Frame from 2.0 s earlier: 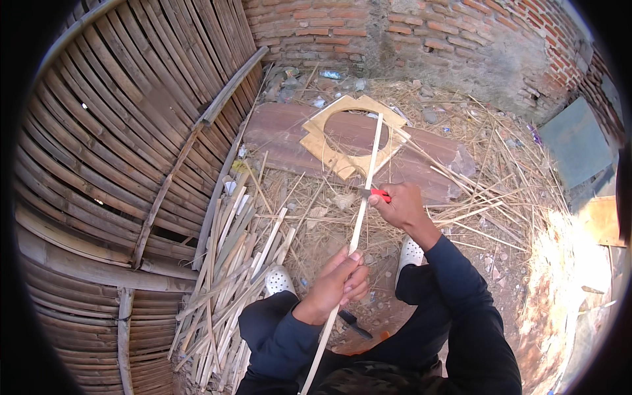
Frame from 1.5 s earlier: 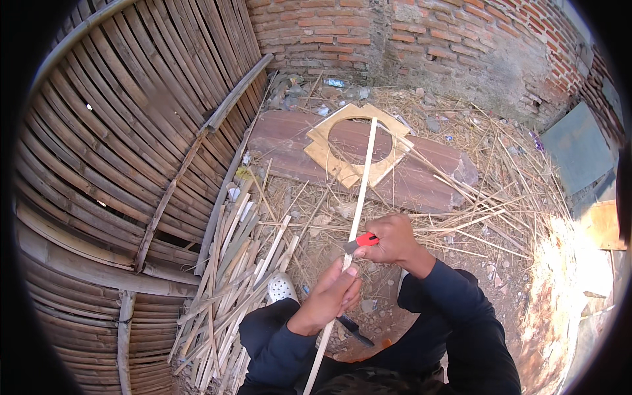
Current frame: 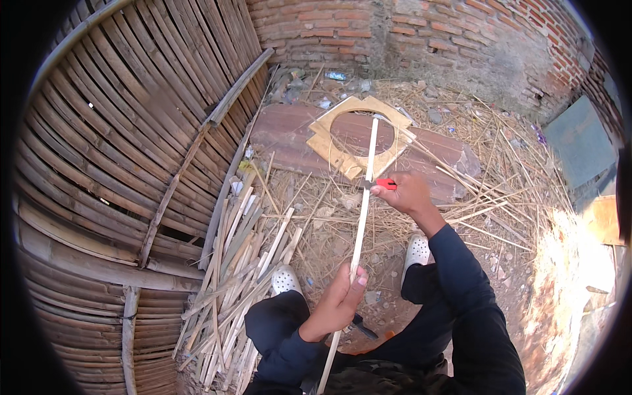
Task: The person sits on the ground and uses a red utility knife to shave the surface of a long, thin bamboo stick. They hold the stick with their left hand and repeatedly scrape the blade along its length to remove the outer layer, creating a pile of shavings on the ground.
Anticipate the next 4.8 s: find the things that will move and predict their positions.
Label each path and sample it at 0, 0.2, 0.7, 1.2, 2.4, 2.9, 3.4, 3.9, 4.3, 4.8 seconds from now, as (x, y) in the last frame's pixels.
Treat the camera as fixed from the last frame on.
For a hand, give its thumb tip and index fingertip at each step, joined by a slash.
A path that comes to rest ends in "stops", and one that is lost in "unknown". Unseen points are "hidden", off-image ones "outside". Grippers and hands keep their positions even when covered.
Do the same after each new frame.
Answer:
long thin bamboo stick: (357, 251) (368, 255) (405, 270) (348, 253) (379, 268) (385, 293) (348, 235) (361, 237) (367, 247) (370, 262)
red utility knife: (383, 184) (398, 171) (447, 150) (378, 227) (412, 169) (441, 160) (371, 208) (391, 182) (401, 169) (425, 153)
left hand: (365, 279)/(365, 280) (373, 292)/(372, 291) (392, 321)/(390, 320) (355, 276)/(361, 277) (381, 316)/(378, 311) (368, 349)/(371, 348) (351, 236)/(359, 225) (362, 254)/(366, 241) (365, 273)/(368, 257) (368, 290)/(377, 278)
right hand: (369, 192)/(393, 190) (386, 176)/(407, 176) (430, 148)/(440, 161) (370, 235)/(394, 226) (399, 174)/(416, 175) (431, 151)/(441, 172) (360, 222)/(378, 213) (375, 190)/(396, 192) (388, 172)/(406, 175) (421, 149)/(430, 166)

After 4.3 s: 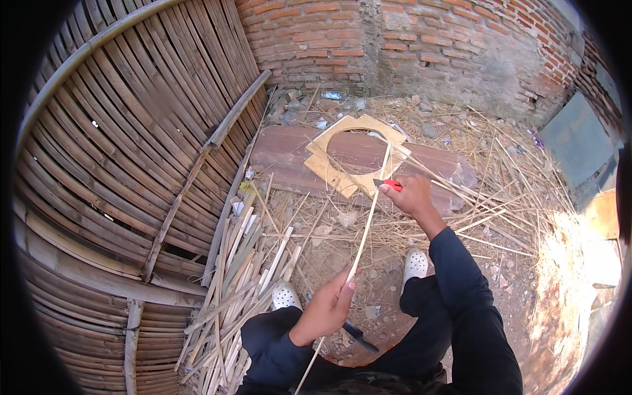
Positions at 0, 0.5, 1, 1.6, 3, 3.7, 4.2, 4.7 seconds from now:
long thin bamboo stick: (357, 261) (360, 275) (328, 262) (333, 263) (342, 256) (342, 267) stops
red utility knife: (391, 184) (416, 167) (354, 243) (354, 242) (353, 253) (351, 254) (361, 229) (369, 217)
left hand: (354, 285)/(359, 270) (359, 302)/(368, 290) (332, 273)/(338, 262) (334, 282)/(335, 263) (344, 273)/(348, 264) (343, 283)/(344, 269) (344, 284)/(345, 270) (343, 290)/(344, 275)
right hand: (378, 188)/(397, 190) (412, 163)/(422, 179) (345, 251)/(371, 241) (342, 258)/(365, 243) (345, 268)/(372, 255) (342, 265)/(366, 253) (354, 234)/(379, 225) (357, 229)/(382, 222)

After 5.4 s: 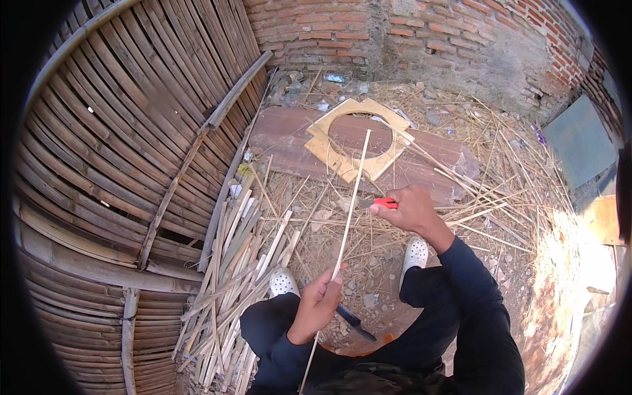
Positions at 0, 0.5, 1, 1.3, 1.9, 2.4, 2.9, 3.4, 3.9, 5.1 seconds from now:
long thin bamboo stick: (341, 255) (351, 252) (362, 267) (353, 257) (337, 254) (339, 254) (341, 263) (361, 282) (334, 253) (397, 269)
red utility knife: (383, 202) (387, 188) (418, 160) (429, 167) (352, 247) (360, 225) (359, 225) (417, 160) (365, 230) hidden
left hand: (343, 281)/(348, 267) (345, 286)/(348, 270) (354, 299)/(355, 282) (351, 290)/(356, 275) (339, 275)/(349, 264) (340, 279)/(345, 266) (342, 286)/(349, 272) (361, 303)/(369, 290) (335, 270)/(350, 266) (376, 303)/(385, 295)
right hand: (376, 203)/(398, 205) (371, 202)/(393, 195) (407, 158)/(424, 166) (412, 161)/(427, 179) (345, 251)/(371, 236) (347, 243)/(373, 230) (351, 227)/(377, 220) (410, 156)/(425, 167) (355, 236)/(379, 230) (425, 146)/(435, 169)

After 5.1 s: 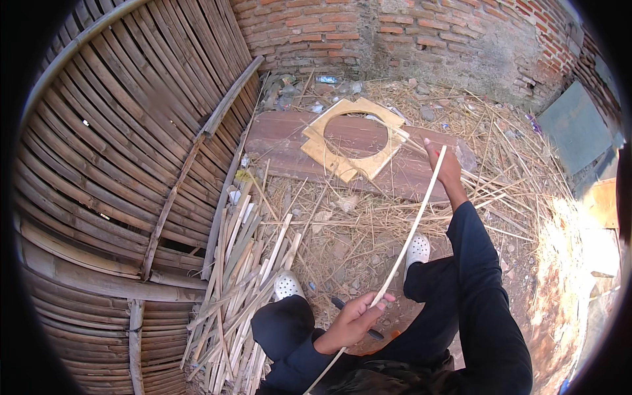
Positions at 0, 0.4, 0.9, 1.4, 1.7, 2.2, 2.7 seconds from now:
long thin bamboo stick: (398, 267) (345, 245) (347, 254) (344, 256) (350, 263) (396, 270) (345, 246)
red utility knife: hidden (360, 244) (368, 203) (357, 237) (370, 197) (367, 218) (363, 242)
left hand: (379, 301)/(388, 293) (345, 272)/(357, 263) (350, 280)/(363, 273) (347, 280)/(359, 273) (355, 287)/(364, 279) (378, 303)/(389, 296) (342, 274)/(355, 268)
right hand: (419, 143)/(430, 166) (352, 252)/(376, 237) (356, 217)/(380, 211) (347, 254)/(370, 239) (357, 211)/(380, 206) (426, 144)/(437, 165) (354, 257)/(372, 241)

